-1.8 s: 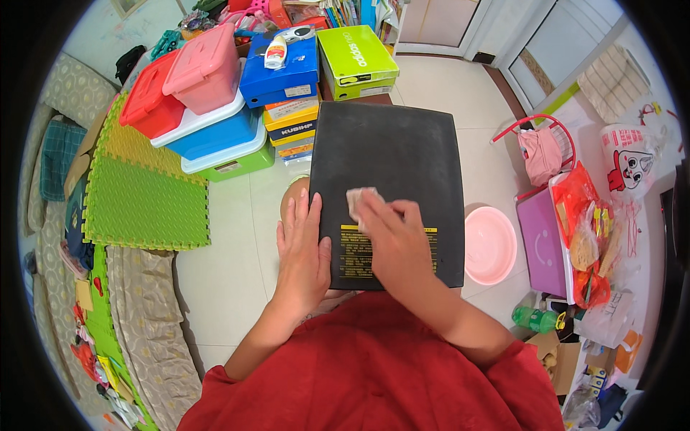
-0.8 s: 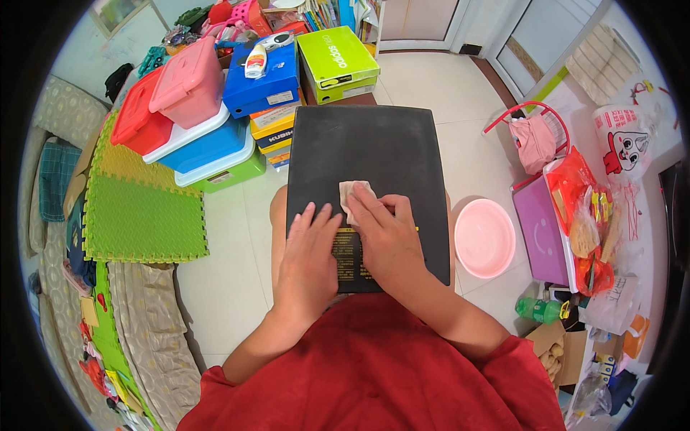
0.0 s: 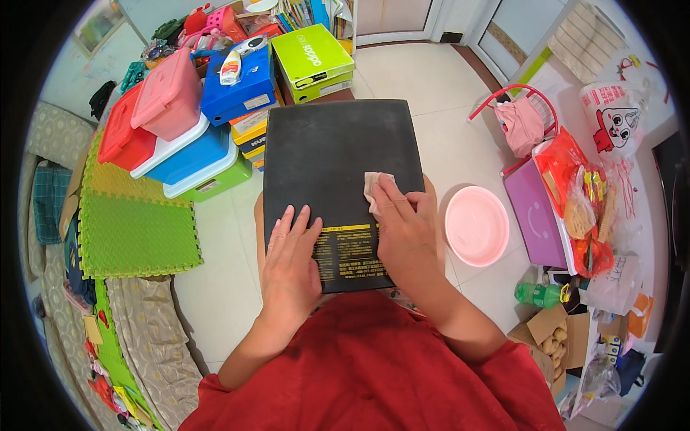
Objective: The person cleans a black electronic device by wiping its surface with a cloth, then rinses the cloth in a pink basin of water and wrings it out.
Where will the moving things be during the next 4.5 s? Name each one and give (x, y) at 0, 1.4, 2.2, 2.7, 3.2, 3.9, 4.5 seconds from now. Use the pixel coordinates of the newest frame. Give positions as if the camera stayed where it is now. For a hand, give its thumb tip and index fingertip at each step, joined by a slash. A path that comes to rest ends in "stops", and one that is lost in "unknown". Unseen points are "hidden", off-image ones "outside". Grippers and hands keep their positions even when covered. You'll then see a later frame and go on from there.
black box with yellow stripe and text: (344, 194) (349, 190) (345, 193) (351, 199) (345, 191) (346, 179) (337, 184)
small beige cloth: (378, 191) (422, 202) (402, 229) (422, 227) (398, 205) (395, 179) (392, 174)
left hand: (303, 258)/(320, 222) (343, 237)/(348, 221) (347, 235)/(366, 206) (351, 248)/(371, 222) (372, 244)/(384, 218) (384, 240)/(398, 205) (384, 243)/(395, 210)
right hand: (383, 218)/(375, 186) (439, 189)/(430, 172) (410, 243)/(402, 224) (423, 242)/(426, 221) (405, 219)/(401, 203) (402, 194)/(399, 180) (396, 187)/(392, 172)

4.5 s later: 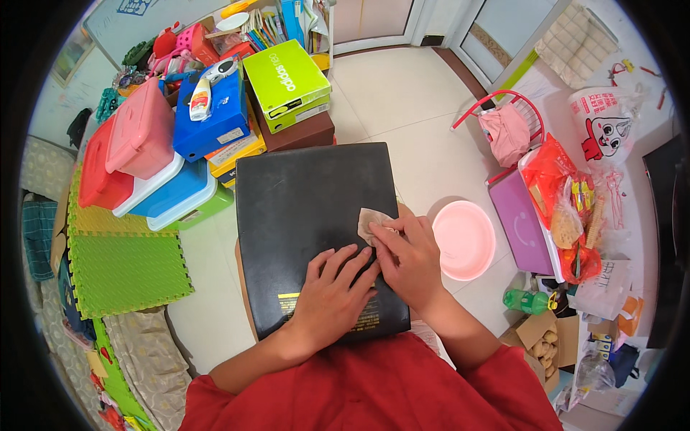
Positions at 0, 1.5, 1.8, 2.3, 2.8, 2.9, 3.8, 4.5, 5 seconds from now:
small beige cloth: (374, 225) (381, 193) (366, 224) (355, 224) (349, 200) (343, 220) (333, 199) (321, 198) (320, 225)
left hand: (369, 292)/(378, 263) (365, 289)/(374, 259) (347, 282)/(367, 261) (355, 278)/(358, 273) (355, 277)/(357, 272) (355, 277)/(357, 272) (360, 277)/(359, 274) (358, 280)/(361, 277) (348, 264)/(348, 247)
right hand: (379, 238)/(374, 225) (389, 202)/(378, 189) (377, 236)/(366, 225) (369, 236)/(355, 225) (361, 211)/(345, 201) (361, 229)/(346, 220) (340, 209)/(327, 199) (330, 205)/(320, 196) (354, 211)/(352, 192)

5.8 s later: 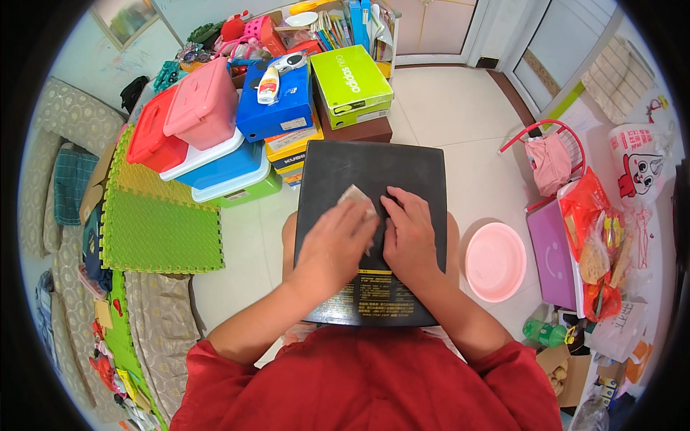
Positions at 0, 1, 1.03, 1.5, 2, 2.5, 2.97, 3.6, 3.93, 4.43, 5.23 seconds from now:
small beige cloth: (357, 203) (360, 189) (361, 189) (329, 189) (310, 192) (304, 180) (307, 198) (312, 200) (311, 193) (305, 192) (312, 182)
left hand: (360, 238)/(372, 213) (360, 231)/(377, 200) (363, 232)/(382, 201) (336, 229)/(350, 198) (319, 228)/(328, 201) (319, 212)/(323, 186) (319, 228)/(325, 204) (316, 220)/(318, 197) (320, 212)/(316, 184) (323, 230)/(289, 192) (329, 236)/(309, 199)
right hand: (391, 224)/(384, 200) (383, 232)/(381, 199) (383, 231)/(382, 198) (383, 234)/(376, 202) (382, 231)/(368, 202) unknown

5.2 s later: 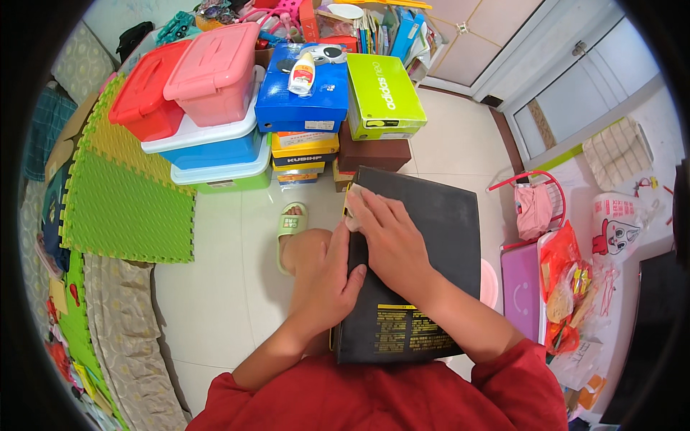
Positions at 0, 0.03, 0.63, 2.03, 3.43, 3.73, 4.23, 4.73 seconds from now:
black box with yellow stripe and text: (409, 264) (409, 265) (410, 271) (405, 294) (405, 292) (405, 291) stops
small beige cloth: (355, 207) (354, 203) (365, 208) (368, 229) (382, 211) (374, 223) (402, 219) (407, 208)
left hand: (361, 268)/(345, 225) (361, 269)/(345, 225) (360, 233)/(337, 187) (340, 244)/(329, 187) (343, 247)/(340, 199) (341, 246)/(340, 196) (357, 244)/(365, 196) (373, 260)/(385, 220)
right hand: (367, 231)/(360, 198) (367, 226)/(359, 192) (374, 239)/(365, 209) (369, 256)/(367, 227) (379, 240)/(375, 210) (385, 247)/(374, 218) (395, 247)/(393, 218) (398, 233)/(403, 205)

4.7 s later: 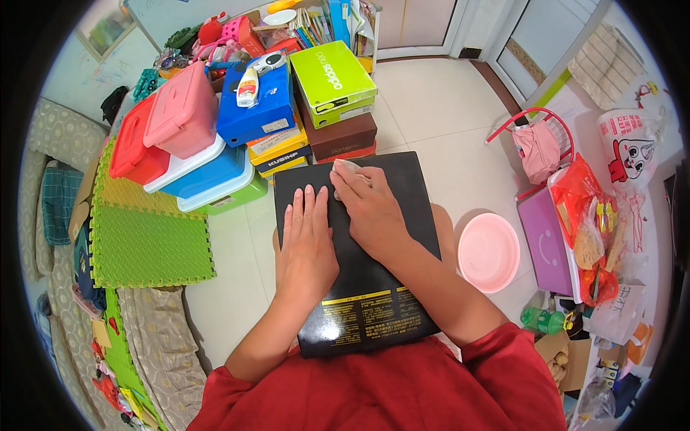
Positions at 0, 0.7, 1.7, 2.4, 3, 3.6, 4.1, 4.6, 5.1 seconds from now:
black box with yellow stripe and text: (360, 251) (359, 252) (352, 247) (350, 248) (357, 246) (348, 220) (363, 186) (345, 200) (340, 200)
small beige cloth: (346, 173) (363, 164) (385, 199) (389, 242) (387, 253) (394, 238) (404, 202) (392, 196) (428, 207)
left hand: (324, 231)/(320, 190) (322, 231)/(317, 190) (370, 263)/(357, 215) (351, 256)/(353, 220) (289, 281)/(274, 253) (312, 257)/(272, 215) (354, 218)/(366, 187) (330, 219)/(349, 194) (419, 199)/(421, 198)
right hand: (346, 200)/(339, 172) (364, 191)/(357, 163) (397, 214)/(382, 199) (406, 249)/(392, 234) (395, 248)/(384, 233) (399, 220)/(385, 218) (408, 188)/(401, 187) (402, 186)/(395, 186) (438, 199)/(430, 196)

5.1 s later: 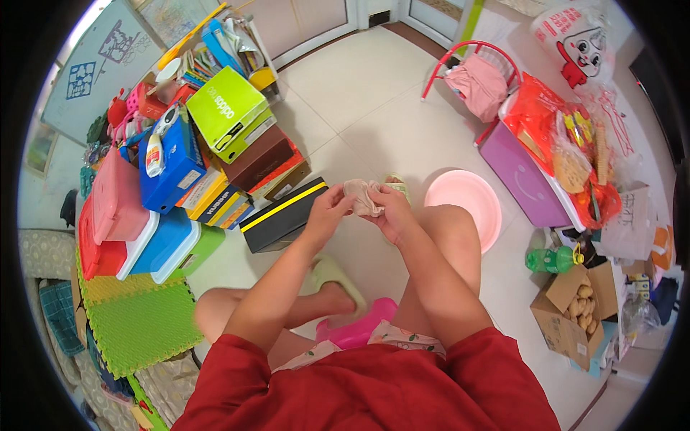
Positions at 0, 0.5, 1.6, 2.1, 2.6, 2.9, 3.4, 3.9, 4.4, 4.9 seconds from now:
small beige cloth: (363, 197) (452, 188) (449, 222) (448, 220) (450, 220) (454, 225) (448, 222) (447, 232) (448, 222) (456, 219)
left hand: (349, 194)/(354, 190) (444, 181)/(446, 176) (448, 213)/(445, 213) (446, 211)/(444, 213) (442, 216)/(442, 212) (441, 213)/(445, 209) (441, 204)/(439, 202) (442, 225)/(438, 230) (435, 210)/(433, 211) (439, 205)/(433, 195)
right hand: (369, 185)/(362, 184) (462, 199)/(462, 194) (456, 225)/(458, 222) (457, 214)/(459, 221) (456, 223)/(456, 224) (463, 229)/(466, 231) (460, 236)/(461, 240) (457, 231)/(455, 232) (461, 237)/(465, 233) (466, 234)/(471, 225)

